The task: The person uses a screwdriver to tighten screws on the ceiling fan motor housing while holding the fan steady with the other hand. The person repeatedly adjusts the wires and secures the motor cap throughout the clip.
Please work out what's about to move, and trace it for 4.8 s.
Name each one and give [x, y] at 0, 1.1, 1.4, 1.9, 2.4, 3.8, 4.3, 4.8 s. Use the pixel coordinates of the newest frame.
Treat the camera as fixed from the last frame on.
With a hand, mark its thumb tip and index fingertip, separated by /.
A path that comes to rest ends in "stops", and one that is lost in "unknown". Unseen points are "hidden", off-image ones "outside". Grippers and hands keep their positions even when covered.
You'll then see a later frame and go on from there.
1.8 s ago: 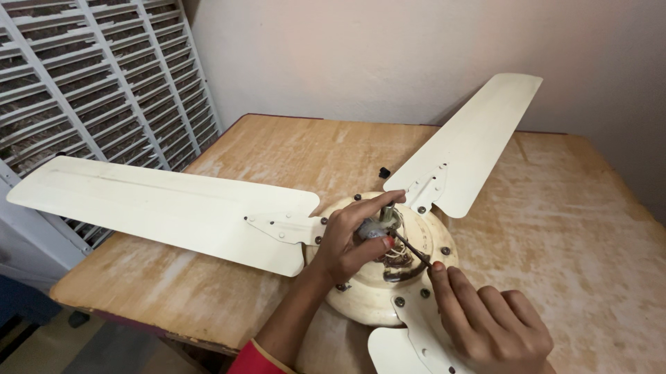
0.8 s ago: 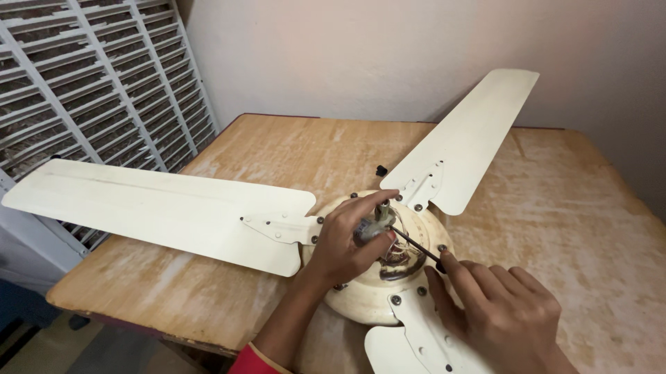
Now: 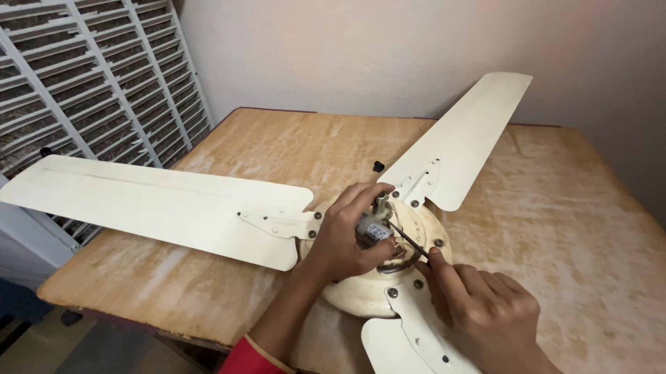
black-handled screwdriver: [427, 257] [452, 248] [462, 196] [432, 84] [440, 129] [393, 138] [397, 144] [398, 135]
left hand: [389, 240]/[390, 189] [377, 231]/[382, 189] [377, 223]/[380, 194] [377, 216]/[376, 192] [380, 215]/[380, 194] [376, 210]/[381, 189] [377, 196]/[384, 185] [383, 178]/[392, 172]
right hand: [430, 271]/[438, 253] [458, 252]/[466, 239] [465, 206]/[477, 185] [447, 97]/[456, 73] [454, 108]/[462, 94] [390, 140]/[401, 81] [382, 145]/[408, 133] [382, 147]/[413, 126]

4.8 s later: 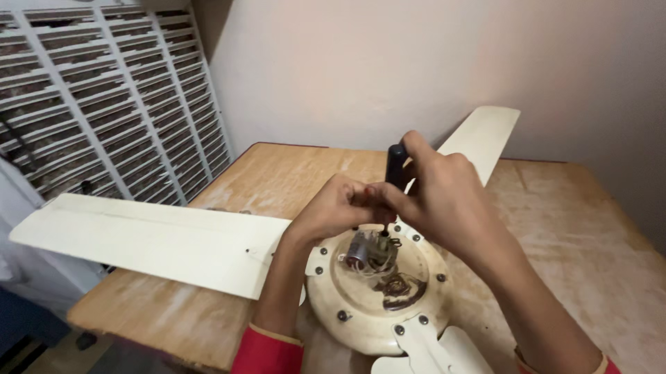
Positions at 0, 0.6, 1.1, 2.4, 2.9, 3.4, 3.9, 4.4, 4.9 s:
black-handled screwdriver: [393, 179] [395, 190] [397, 195] [420, 182] [401, 190] [401, 191] [393, 197] [392, 192] [419, 179]
left hand: [382, 216]/[391, 210] [392, 221]/[397, 216] [392, 224]/[400, 219] [371, 244]/[384, 230] [366, 248]/[387, 227] [370, 250]/[386, 230] [374, 246]/[388, 229] [370, 245]/[386, 229] [373, 248]/[383, 229]
right hand: [379, 190]/[407, 170] [400, 179]/[390, 156] [400, 177]/[406, 159] [434, 154]/[436, 131] [417, 171]/[416, 153] [420, 173]/[410, 154] [400, 187]/[394, 167] [412, 178]/[397, 160] [435, 150]/[432, 130]

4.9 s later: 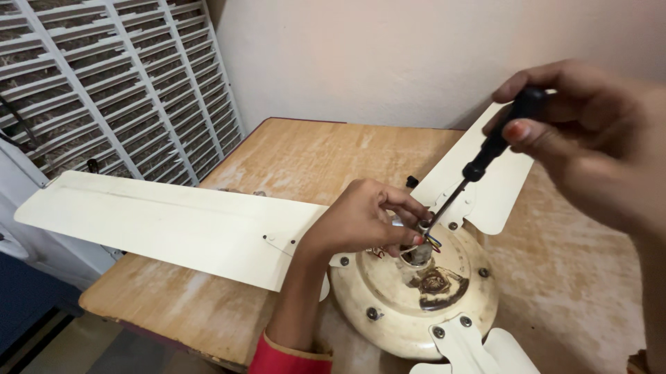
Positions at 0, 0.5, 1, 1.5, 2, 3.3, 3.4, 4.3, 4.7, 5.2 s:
black-handled screwdriver: [481, 163] [466, 167] [466, 170] [459, 172] [461, 169] [452, 173] [451, 172] [458, 174] [443, 178] [443, 176]
left hand: [416, 243]/[426, 220] [418, 239]/[430, 219] [418, 240]/[425, 219] [419, 237]/[432, 212] [420, 232]/[437, 220] [435, 217]/[436, 211] [435, 218]/[436, 211] [416, 233]/[434, 214] [419, 230]/[437, 215] [413, 231]/[429, 218]
right hand: [506, 125]/[502, 100] [489, 139]/[483, 109] [490, 139]/[478, 106] [493, 144]/[469, 109] [464, 146]/[469, 110] [459, 144]/[451, 127] [455, 141]/[452, 122] [470, 145]/[459, 133] [444, 155]/[447, 143] [433, 151]/[453, 142]

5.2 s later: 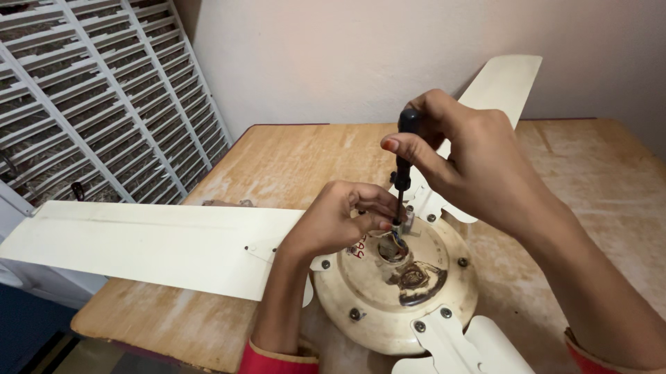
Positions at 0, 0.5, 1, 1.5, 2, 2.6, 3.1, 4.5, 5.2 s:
black-handled screwdriver: [403, 170] [414, 152] [406, 159] [392, 175] [394, 177] [405, 172] [403, 167] [399, 172] [400, 174]
left hand: [386, 226]/[399, 212] [389, 227]/[399, 209] [392, 234]/[403, 211] [391, 234]/[397, 219] [391, 235]/[396, 219] [402, 225]/[405, 217] [395, 218]/[397, 215] [391, 234]/[400, 218] [388, 230]/[403, 218]
right hand: [389, 147]/[410, 137] [414, 129]/[405, 96] [408, 135]/[395, 107] [377, 158]/[375, 116] [367, 163]/[386, 128] [377, 150]/[409, 138] [404, 141]/[384, 109] [382, 152]/[408, 136] [396, 159]/[395, 137]

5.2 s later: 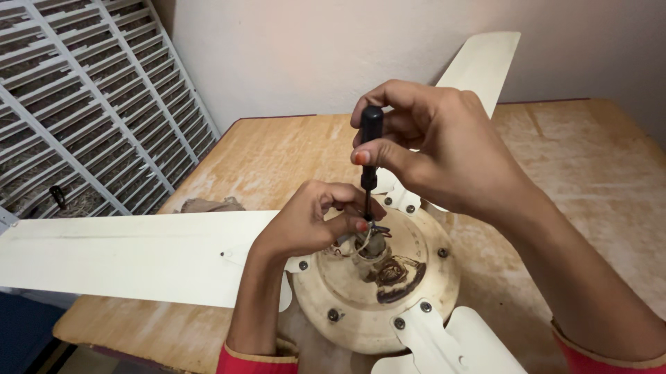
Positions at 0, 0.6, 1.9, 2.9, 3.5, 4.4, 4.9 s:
black-handled screwdriver: [369, 168] [371, 172] [373, 166] [503, 170] [481, 248] [446, 211] [422, 212]
left hand: [365, 226]/[381, 213] [365, 223]/[377, 214] [367, 224]/[378, 212] [361, 236]/[355, 216] [357, 244]/[350, 245] [359, 246]/[354, 247] [361, 245]/[357, 245]
right hand: [364, 152]/[363, 129] [363, 167]/[359, 151] [373, 155]/[366, 123] [519, 205]/[542, 213] [486, 243]/[500, 237] [437, 241]/[425, 233] [394, 246]/[404, 242]

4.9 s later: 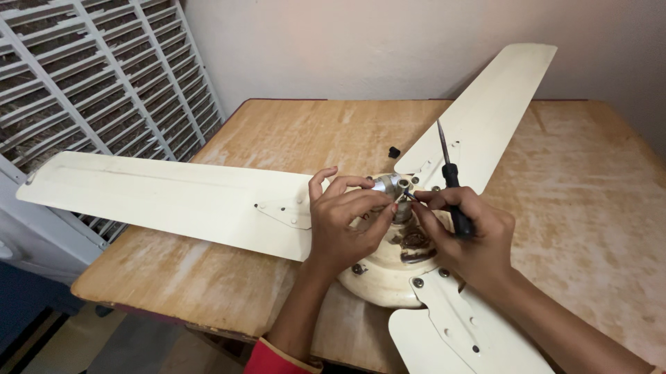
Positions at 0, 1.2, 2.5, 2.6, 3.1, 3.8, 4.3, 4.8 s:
black-handled screwdriver: [452, 179] [507, 183] [464, 235] [464, 232] [455, 216] [507, 137] [457, 106] [429, 125]
left hand: [393, 207]/[389, 206] [389, 204]/[389, 186] [397, 208]/[404, 178] [397, 209]/[404, 179] [394, 210]/[403, 177] [398, 206]/[399, 177] [397, 206]/[392, 182] [397, 204]/[393, 179]
right hand: [422, 209]/[433, 205] [529, 164]/[498, 154] [468, 244]/[477, 238] [470, 241]/[479, 235] [447, 219]/[470, 222] [540, 137]/[545, 132] [468, 76]/[463, 63] [434, 109]/[435, 65]

